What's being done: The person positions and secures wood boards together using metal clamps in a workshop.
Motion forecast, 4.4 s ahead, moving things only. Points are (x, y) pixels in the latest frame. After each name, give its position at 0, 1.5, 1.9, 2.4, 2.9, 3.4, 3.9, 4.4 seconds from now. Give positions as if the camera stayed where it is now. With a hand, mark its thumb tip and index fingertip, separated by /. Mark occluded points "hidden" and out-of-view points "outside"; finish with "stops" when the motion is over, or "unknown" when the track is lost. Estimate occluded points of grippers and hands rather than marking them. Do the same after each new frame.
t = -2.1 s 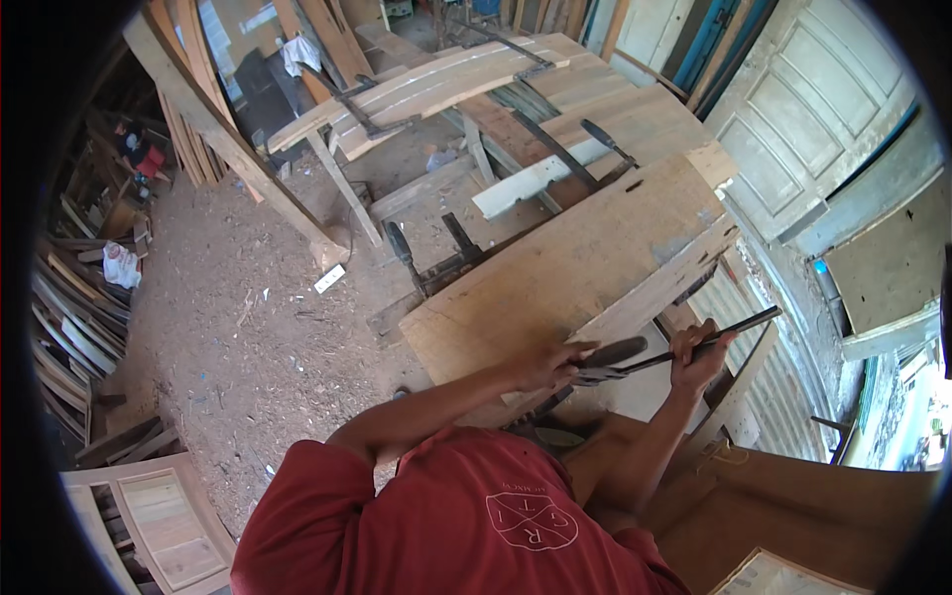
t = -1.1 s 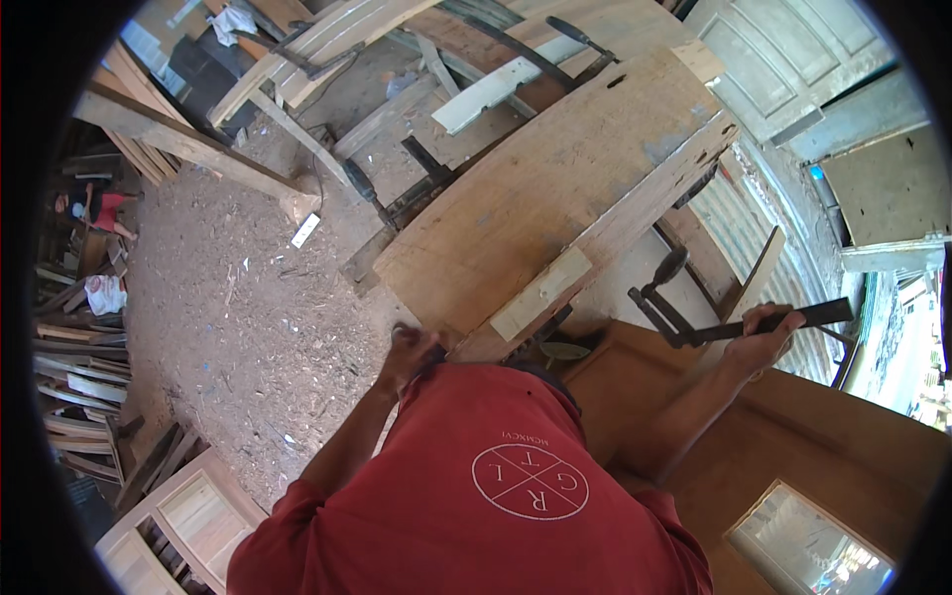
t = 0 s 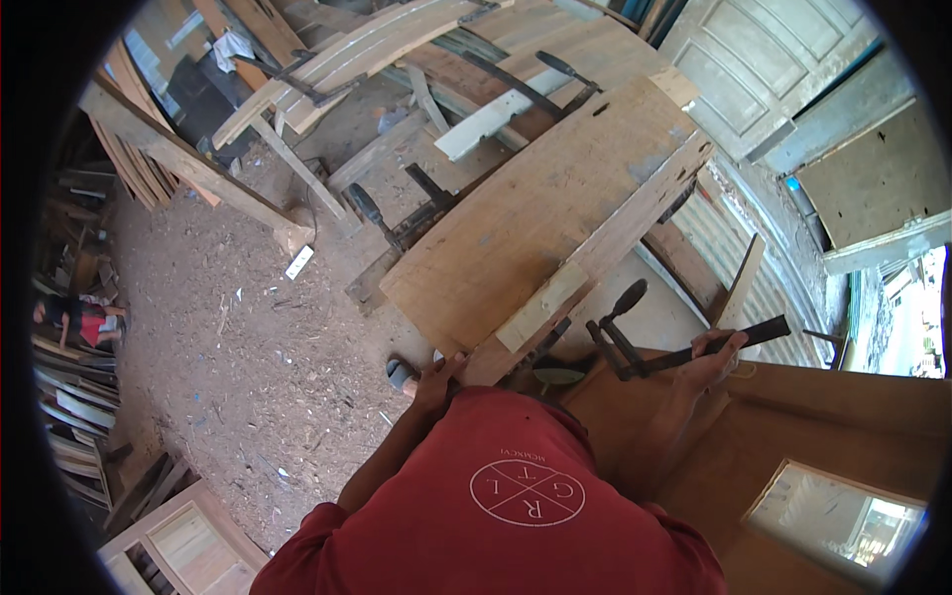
short metal F-clamp: (669, 357) (651, 394) (599, 439) (499, 445) (461, 416) stops
left hand: (455, 354)/(465, 360) (465, 354)/(476, 366) (466, 361)/(473, 365) (361, 267)/(370, 245) (368, 215)/(382, 212) (378, 204)/(395, 198) (380, 201)/(390, 197) (370, 212)/(391, 212)
right hand: (747, 335)/(716, 337) (746, 394)/(708, 382) (676, 430)/(646, 426) (513, 413)/(519, 418) (471, 383)/(473, 404) stops

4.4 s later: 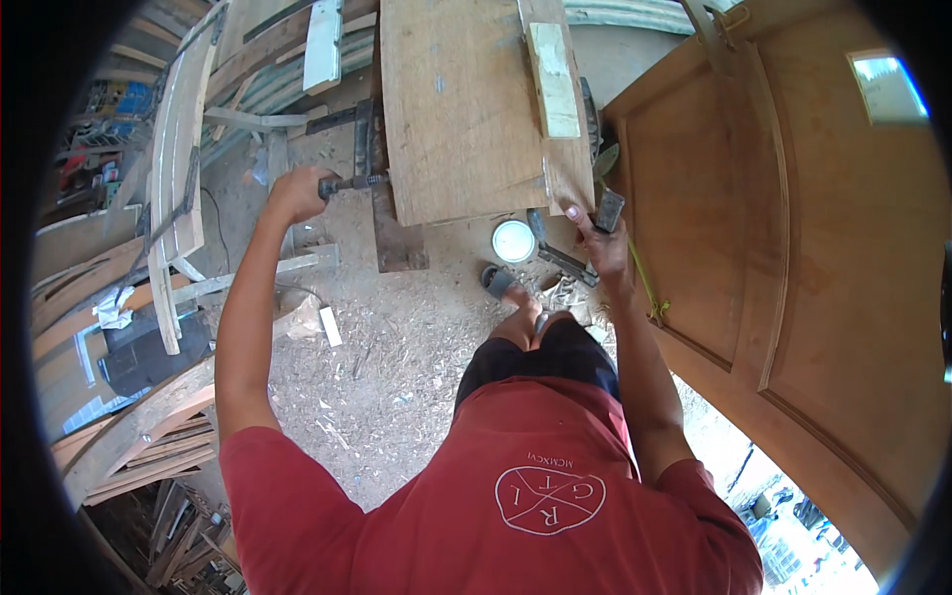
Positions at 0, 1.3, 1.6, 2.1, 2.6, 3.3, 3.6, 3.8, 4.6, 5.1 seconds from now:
short metal F-clamp: (583, 250) (557, 242) (562, 241) (567, 230) (572, 230) (575, 232) (579, 230) (583, 228) stops
metal F-clamp with dark grey handle: (363, 156) hidden hidden (344, 208) stops
left hand: (320, 204)/(336, 183) (424, 232)/(401, 182) (414, 224)/(393, 177) (517, 204)/(517, 199) (535, 158)/(514, 164) (539, 160)/(516, 164) (520, 174)/(517, 172) (529, 179)/(550, 188) (539, 203)/(545, 183) (522, 211)/(548, 184)
right hand: (567, 213)/(579, 235) (567, 208)/(559, 211) (580, 204)/(567, 209) (581, 196)/(572, 198) (592, 198)/(581, 202) (594, 203)/(582, 205) (597, 202)/(595, 206) (605, 200)/(603, 200) (611, 201)/(625, 201) (617, 204)/(623, 203)

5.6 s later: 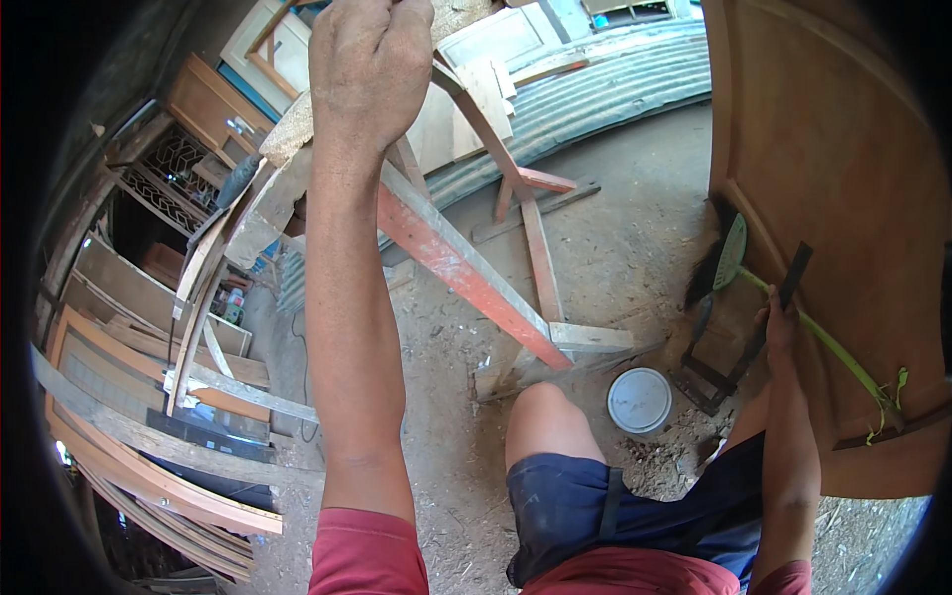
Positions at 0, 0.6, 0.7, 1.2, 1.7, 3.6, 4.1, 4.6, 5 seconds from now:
short metal F-clamp: (747, 345) (746, 345) (746, 341) (736, 346) (736, 341) (716, 341) stops
left hand: (407, 1)/outside outside outside outside outside outside outside outside (253, 72)/(268, 42)
right hand: (773, 287)/(767, 297) (762, 290)/(762, 307) (763, 289)/(763, 304) (751, 292)/(752, 304) (751, 291)/(754, 300) (714, 284)/(719, 301) (719, 287)/(723, 301) (722, 287)/(727, 301) (726, 287)/(733, 302)

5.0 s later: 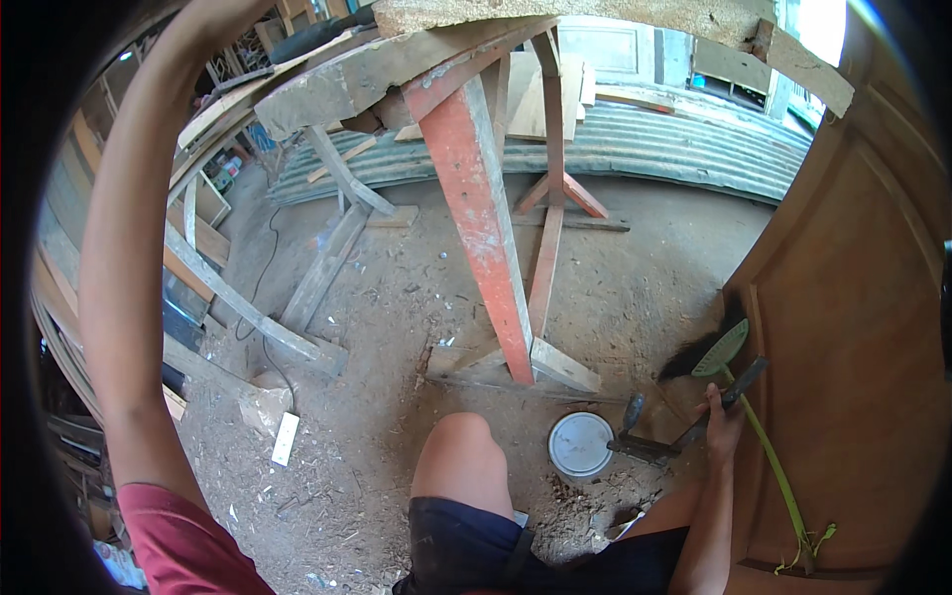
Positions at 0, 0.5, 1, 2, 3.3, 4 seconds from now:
short metal F-clamp: (687, 428) (689, 427) (690, 428) (693, 441) (690, 461) (679, 462)
metal F-clamp with dark grey handle: (320, 34) (330, 30) (341, 26) (369, 21) stops
left hand: outside outside outside (311, 131)/(259, 104) (488, 386)/(480, 367) (414, 277)/(390, 230)
right hand: (714, 383)/(711, 398) (713, 384)/(711, 396) (715, 389)/(712, 401) (730, 414)/(726, 416) (722, 453)/(719, 455) (709, 448)/(716, 450)

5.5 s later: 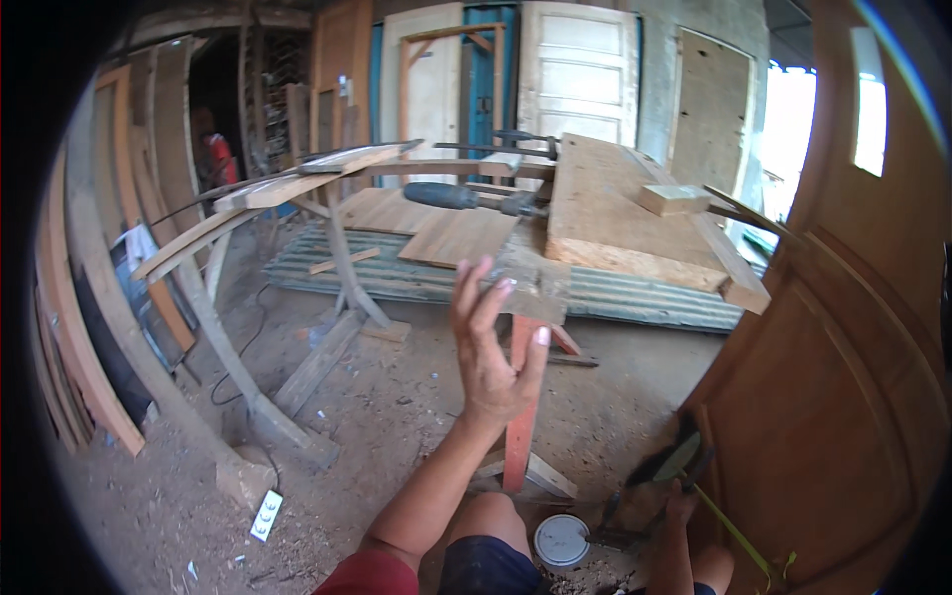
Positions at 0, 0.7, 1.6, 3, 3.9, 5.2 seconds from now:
short metal F-clamp: (650, 513) (646, 498) (612, 527) (609, 535) stops
small pale wood block: (674, 198) (674, 198) (674, 198) (694, 213) (392, 150) (406, 178)
left hand: (538, 327)/(505, 282) (520, 324)/(492, 282) (510, 313)/(477, 284) (320, 456)/(352, 400) (241, 457)/(248, 453) (404, 195)/(395, 179)
right hand: (676, 479)/(682, 481) (651, 482)/(670, 472) (629, 481)/(636, 478) (658, 232)/(706, 234) (387, 170)/(407, 175) (432, 246)/(455, 225)

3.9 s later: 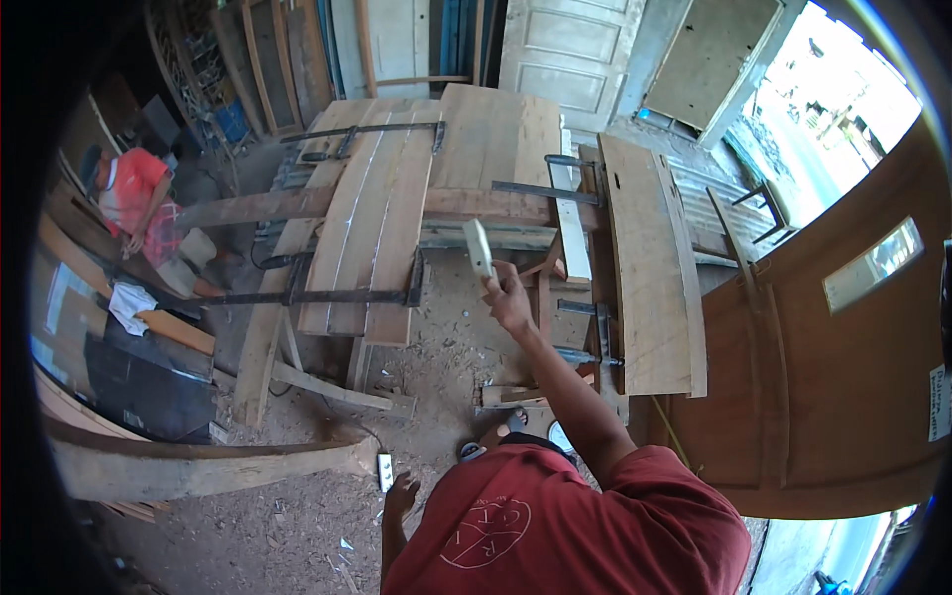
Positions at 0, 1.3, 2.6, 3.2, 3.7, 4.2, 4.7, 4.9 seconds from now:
small pale wood block: (478, 248) (443, 189) hidden hidden hidden hidden hidden hidden
wide wooden board with glued edge strip: (654, 265) (654, 265) (693, 248) (729, 249) (710, 234) (624, 260) (600, 302) (594, 301)
metal F-clamp with dark grey handle: (599, 336) (599, 336) (692, 271) (765, 217) (770, 223) (719, 261) (690, 335) (681, 344)
long metal F-clamp with black handle: (562, 189) (562, 189) (621, 127) (682, 126) (687, 127) (639, 142) (662, 176) (658, 188)
left hand: (420, 482)/(409, 471) (446, 212)/(428, 187) (576, 84)/(567, 76) (683, 41)/(679, 50) (692, 44)/(692, 69) (730, 84)/(711, 98) (726, 197)/(721, 184) (717, 210)/(713, 202)
right hand: (484, 281)/(493, 268) (553, 376)/(561, 352) (686, 278)/(698, 285) (816, 185)/(822, 205) (849, 186)/(847, 208) (815, 228)/(801, 240) (773, 320)/(762, 326) (759, 332)/(749, 338)

